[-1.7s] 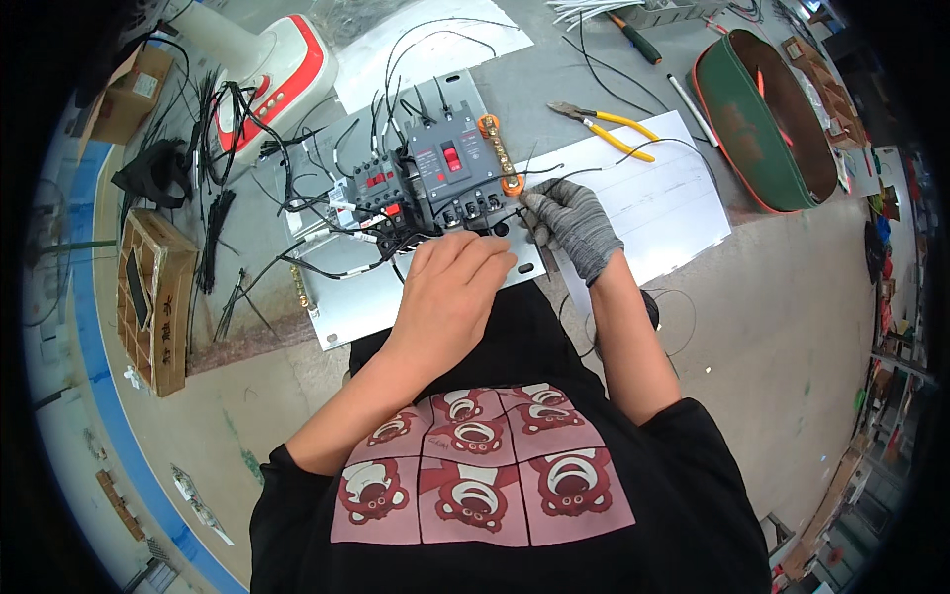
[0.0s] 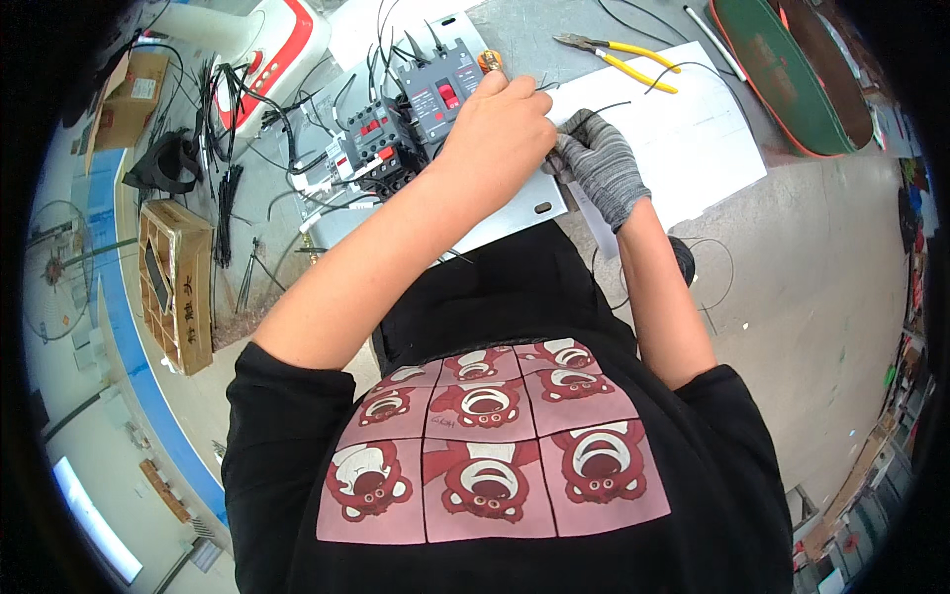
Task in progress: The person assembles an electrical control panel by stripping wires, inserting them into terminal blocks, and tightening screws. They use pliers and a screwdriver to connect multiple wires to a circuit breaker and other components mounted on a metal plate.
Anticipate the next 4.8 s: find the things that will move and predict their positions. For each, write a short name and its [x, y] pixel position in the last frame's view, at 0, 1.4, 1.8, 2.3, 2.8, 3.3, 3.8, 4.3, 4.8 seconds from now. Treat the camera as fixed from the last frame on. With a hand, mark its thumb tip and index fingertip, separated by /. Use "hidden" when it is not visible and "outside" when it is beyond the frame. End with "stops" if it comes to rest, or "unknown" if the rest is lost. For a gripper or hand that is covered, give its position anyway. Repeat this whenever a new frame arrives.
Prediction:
long thin black wire: [686, 64] [651, 67] [643, 63] [645, 65] [647, 65] [664, 67] [669, 66] [682, 68] [690, 71]
black cable tie: [546, 92] hidden hidden [526, 148] [531, 137] [532, 137] [530, 143] [542, 78] [533, 69]
left hand: [522, 140]/[528, 137] [489, 226]/[478, 178] [499, 225]/[482, 178] [535, 240]/[544, 192] [528, 209]/[525, 159] [530, 218]/[522, 155] [523, 198]/[522, 161] [518, 130]/[525, 126] [515, 125]/[524, 117]
right hand: [553, 137]/[554, 141] [543, 141]/[536, 129] [535, 142]/[535, 131] [536, 139]/[533, 128] [547, 138]/[542, 129] [546, 137]/[540, 124] [541, 137]/[539, 128] [539, 125]/[542, 122] [538, 119]/[536, 113]

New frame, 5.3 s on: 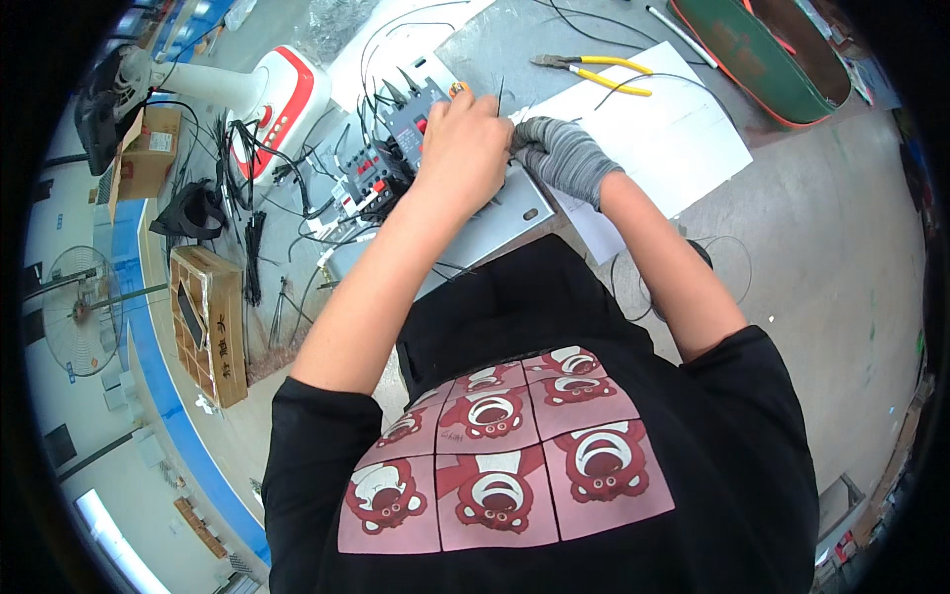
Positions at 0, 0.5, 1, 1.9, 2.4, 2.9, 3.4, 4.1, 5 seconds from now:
left hand: [494, 145]/[493, 145] [490, 148]/[497, 139] [489, 147]/[486, 138] [482, 153]/[485, 147] [482, 157]/[484, 146] [482, 154]/[484, 137] [487, 152]/[490, 130] [482, 150]/[496, 123] [480, 141]/[495, 120]

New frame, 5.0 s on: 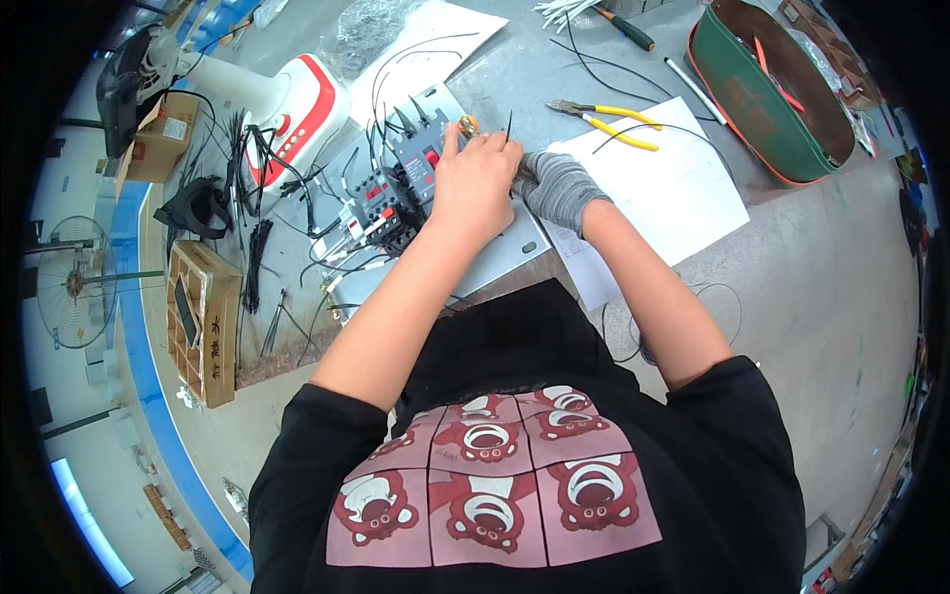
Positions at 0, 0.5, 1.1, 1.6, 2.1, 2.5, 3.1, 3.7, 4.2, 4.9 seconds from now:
yellow-handled cutting pliers: [600, 119] [600, 119] [600, 119] [600, 119] [600, 119] [600, 110] [662, 113] [626, 213] [543, 263] [528, 244]
long thin black wire: [659, 125] [663, 124] [661, 126] [633, 125] [603, 135] [583, 138] [573, 124] [562, 131] [562, 131] [582, 131]
black cable tie: [509, 126] [513, 123] [526, 156] [514, 190] [507, 185] [507, 185] [507, 185] [507, 185] [507, 185] [502, 178]
left hand: [491, 180]/[508, 161] [498, 182]/[511, 160] [501, 182]/[506, 173] [438, 198]/[441, 168] [429, 194]/[431, 158] [478, 197]/[483, 176] [471, 197]/[474, 173] [594, 290]/[587, 288] [496, 258]/[483, 244] [481, 190]/[484, 182]
right hand: [516, 183]/[521, 179] [516, 182]/[522, 177] [517, 178]/[521, 169] [522, 184]/[525, 173] [613, 148]/[611, 140] [635, 136]/[641, 117] [672, 74]/[665, 71] [660, 281]/[632, 243] [533, 259]/[518, 279] [521, 225]/[512, 265]

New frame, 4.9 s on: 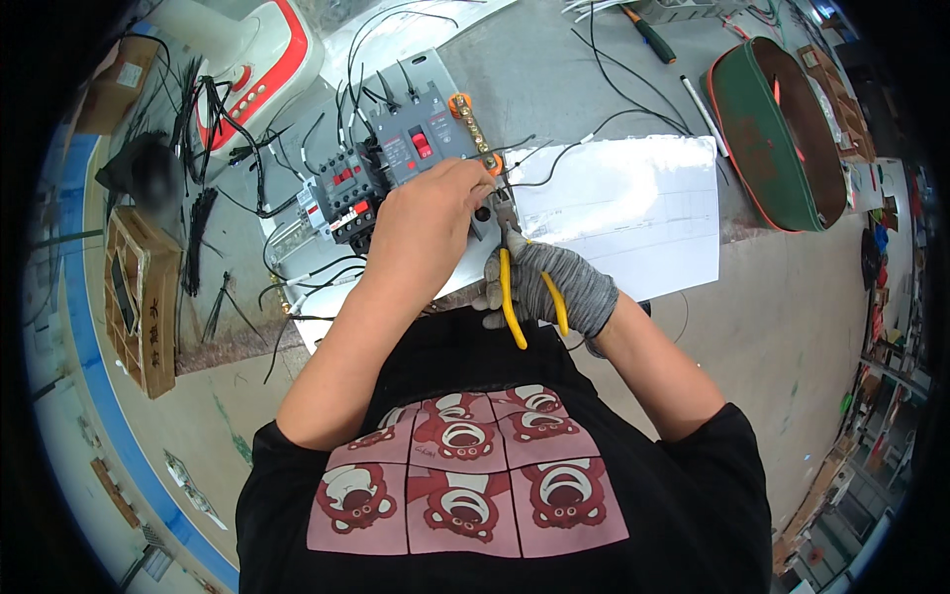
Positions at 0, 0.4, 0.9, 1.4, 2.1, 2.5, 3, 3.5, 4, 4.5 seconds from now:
yellow-handled cutting pliers: [518, 258] [540, 255] [653, 192] [666, 208] stops
long thin black wire: [588, 137] [583, 135] [581, 136] [599, 110] [450, 120] [507, 120] [518, 170] [500, 163] [342, 245] [257, 263]
black cable tie: [502, 181] [499, 176] [284, 392] hidden hidden hidden hidden hidden hidden hidden
left hand: [476, 192]/[479, 183] [459, 178]/[468, 177] [287, 401]/[279, 387] [227, 320]/[222, 319] [260, 209]/[265, 187] [467, 204]/[530, 164] [450, 178]/[481, 166] [462, 174]/[462, 164] [503, 183]/[507, 171] [466, 158]/[466, 148]
right hand: [508, 231]/[492, 273] [523, 241]/[521, 273] [654, 201]/[666, 183] [594, 129]/[601, 131] [528, 158]/[516, 132] [489, 166]/[487, 138] [788, 151]/[789, 150] [757, 158]/[755, 149] [750, 150]/[761, 145] [820, 140]/[824, 136]

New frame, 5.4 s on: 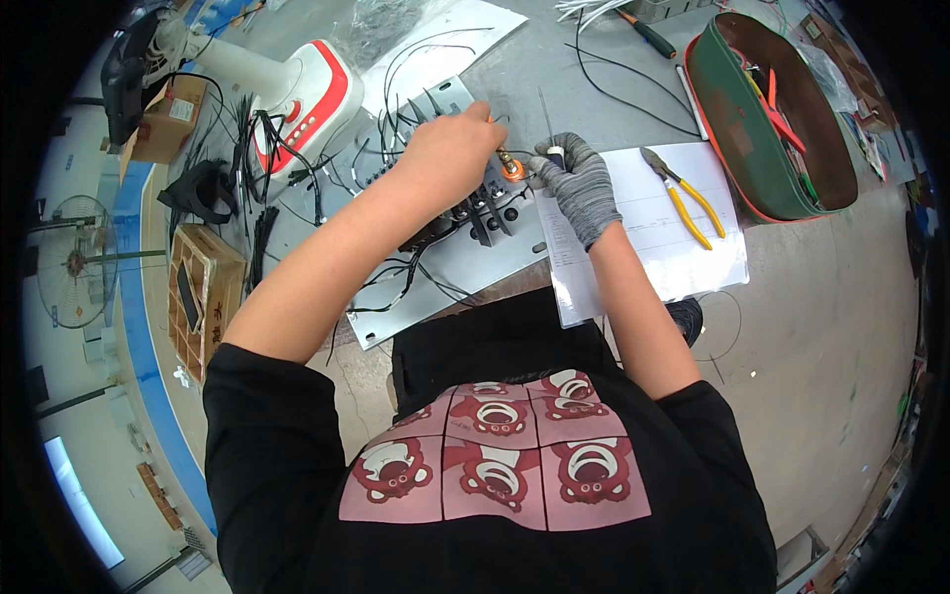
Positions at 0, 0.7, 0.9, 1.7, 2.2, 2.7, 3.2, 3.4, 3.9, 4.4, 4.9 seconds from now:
long thin black wire: [512, 151] [301, 271] [292, 271] [301, 290] [517, 149] [515, 168] [440, 167] [520, 170] [536, 159] [432, 90] [519, 158]
small thin screwdriver: [552, 141] [536, 165] [526, 168] [523, 165] [527, 166] [518, 171] [528, 159] [525, 155] [517, 146] [523, 153] [525, 172]
left hand: [479, 145]/[489, 140] [495, 158]/[499, 150] [487, 145]/[492, 134] [506, 194]/[508, 188] [495, 143]/[487, 140] [498, 137]/[504, 135] [518, 208]/[518, 203] [511, 136]/[511, 131] [508, 184]/[511, 178] [506, 193]/[508, 185] [525, 139]/[505, 144]
right hand: [532, 161]/[537, 153] [543, 177]/[531, 171] [529, 182]/[521, 174] [535, 174]/[527, 161] [529, 180]/[524, 164] [520, 180]/[523, 169] [536, 175]/[527, 163] [524, 184]/[522, 169] [533, 176]/[525, 161] [534, 174]/[527, 161] [529, 190]/[525, 178]

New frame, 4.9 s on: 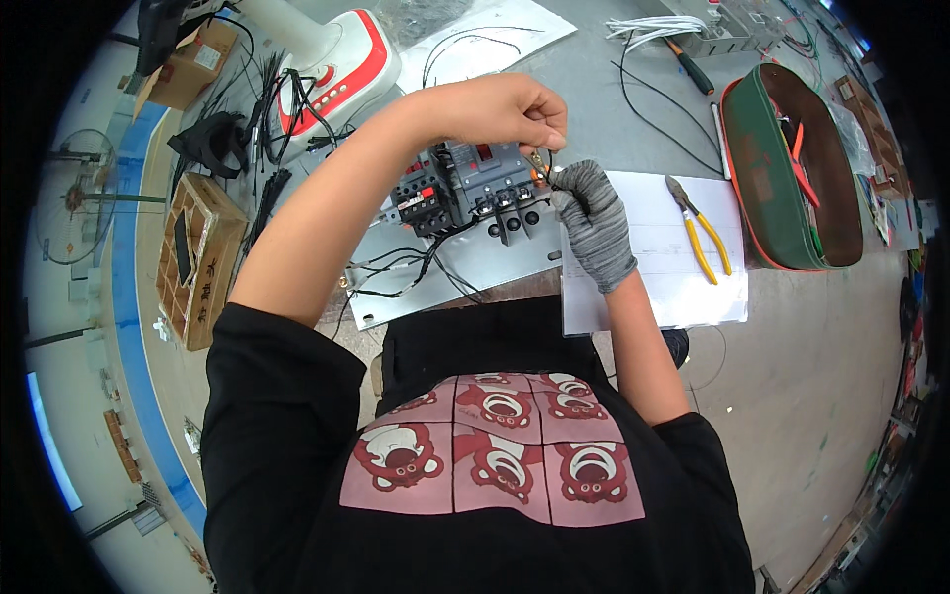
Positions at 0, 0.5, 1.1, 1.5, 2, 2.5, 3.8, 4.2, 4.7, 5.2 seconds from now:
small thin screwdriver: [551, 178] [550, 158] [553, 159] [559, 177] [550, 180] stops
left hand: [561, 147]/[540, 148] [538, 196]/[530, 190] [534, 191]/[530, 185] [532, 151]/[517, 147] [538, 139]/[533, 135] [551, 136]/[541, 127] [518, 184]/[506, 180] [520, 151]/[506, 145] [520, 153]/[499, 151] [522, 145]/[503, 144]
right hand: [552, 196]/[549, 184] [556, 186]/[552, 170] [559, 182]/[557, 166] [561, 191]/[555, 179] [556, 188]/[550, 176] [554, 186]/[545, 173] [559, 183]/[549, 157] [562, 191]/[546, 157] [561, 191]/[547, 160] [553, 191]/[542, 166]

